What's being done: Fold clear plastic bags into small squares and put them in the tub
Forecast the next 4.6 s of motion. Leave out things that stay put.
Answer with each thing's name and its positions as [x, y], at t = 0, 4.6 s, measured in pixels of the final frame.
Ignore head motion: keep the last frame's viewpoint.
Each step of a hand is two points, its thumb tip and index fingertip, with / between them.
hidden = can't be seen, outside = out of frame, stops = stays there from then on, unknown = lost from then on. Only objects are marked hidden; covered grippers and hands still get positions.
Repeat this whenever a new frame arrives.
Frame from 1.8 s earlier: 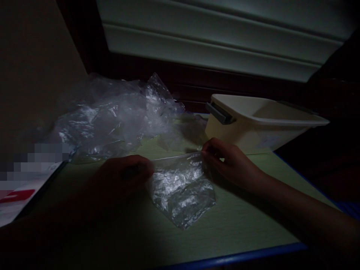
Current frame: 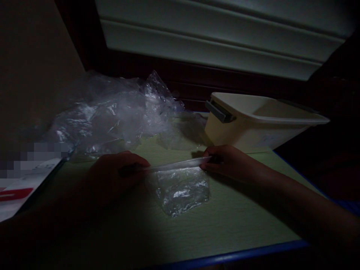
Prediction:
left hand: [147, 169]/[147, 171] [155, 181]/[156, 168]
right hand: [201, 166]/[204, 170] [195, 179]/[191, 174]

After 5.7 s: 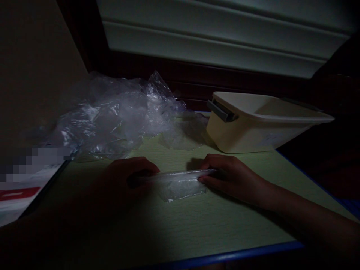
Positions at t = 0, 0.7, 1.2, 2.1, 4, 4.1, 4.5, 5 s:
clear plastic bag: [179, 184] [178, 181] [182, 178] [172, 178] [170, 188] [170, 186] [170, 180] [168, 171]
right hand: [201, 176]/[201, 180] [209, 181]/[197, 183] [215, 176]/[201, 176] [155, 232]/[158, 182] [184, 194]/[176, 192] [182, 192]/[176, 192] [185, 189]/[176, 191] [174, 179]/[184, 194]

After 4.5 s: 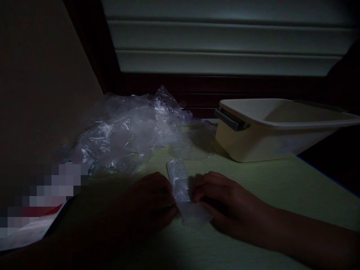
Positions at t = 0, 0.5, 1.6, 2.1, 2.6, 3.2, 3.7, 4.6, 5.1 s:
clear plastic bag: [183, 195] [181, 185] [179, 184] [181, 184] [182, 185] [182, 187] [182, 188] [177, 197] [174, 195]
left hand: [174, 201]/[177, 213] [176, 194]/[169, 215] unknown
right hand: [200, 205]/[191, 207] [188, 194]/[200, 211] [189, 216]/[178, 196] [195, 204]/[183, 192] [195, 202]/[189, 205] [194, 198]/[184, 196] [192, 202]/[184, 199] [191, 209]/[179, 200] [190, 220]/[178, 209]

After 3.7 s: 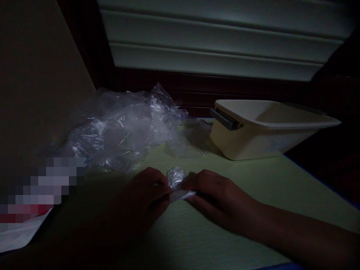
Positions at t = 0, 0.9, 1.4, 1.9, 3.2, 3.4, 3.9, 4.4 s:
clear plastic bag: [178, 185] [173, 194] [171, 193] [181, 197] [178, 197] [181, 201] [183, 191] [184, 187]
left hand: [166, 192]/[172, 197] [161, 186]/[164, 198] [162, 191]/[166, 200] unknown
right hand: [188, 199]/[180, 196] [187, 205]/[175, 197] [186, 216]/[174, 206] [193, 194]/[185, 181] [185, 198]/[186, 191] [183, 199]/[183, 190] [184, 192]/[192, 185] [188, 183]/[191, 182]

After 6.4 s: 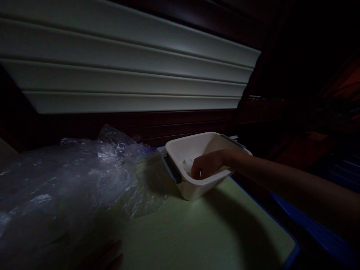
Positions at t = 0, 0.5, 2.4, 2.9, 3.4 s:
clear plastic bag: [145, 192] [145, 192] [128, 248] [130, 222] [120, 250]
right hand: [196, 183]/[195, 182] [177, 152]/[172, 153] [124, 267]/[139, 233] [147, 217]/[156, 217] outside

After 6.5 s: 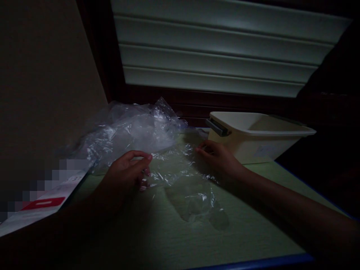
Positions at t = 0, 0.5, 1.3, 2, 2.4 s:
clear plastic bag: [181, 178] [189, 191] [191, 201] stops
left hand: [155, 156]/[147, 159] [165, 188]/[168, 178] [162, 198]/[168, 174] [161, 199]/[167, 175] [163, 197]/[167, 174]
right hand: [194, 150]/[197, 154] [193, 161]/[191, 154] [175, 189]/[175, 163] [226, 193]/[217, 171] [220, 180]/[212, 158]

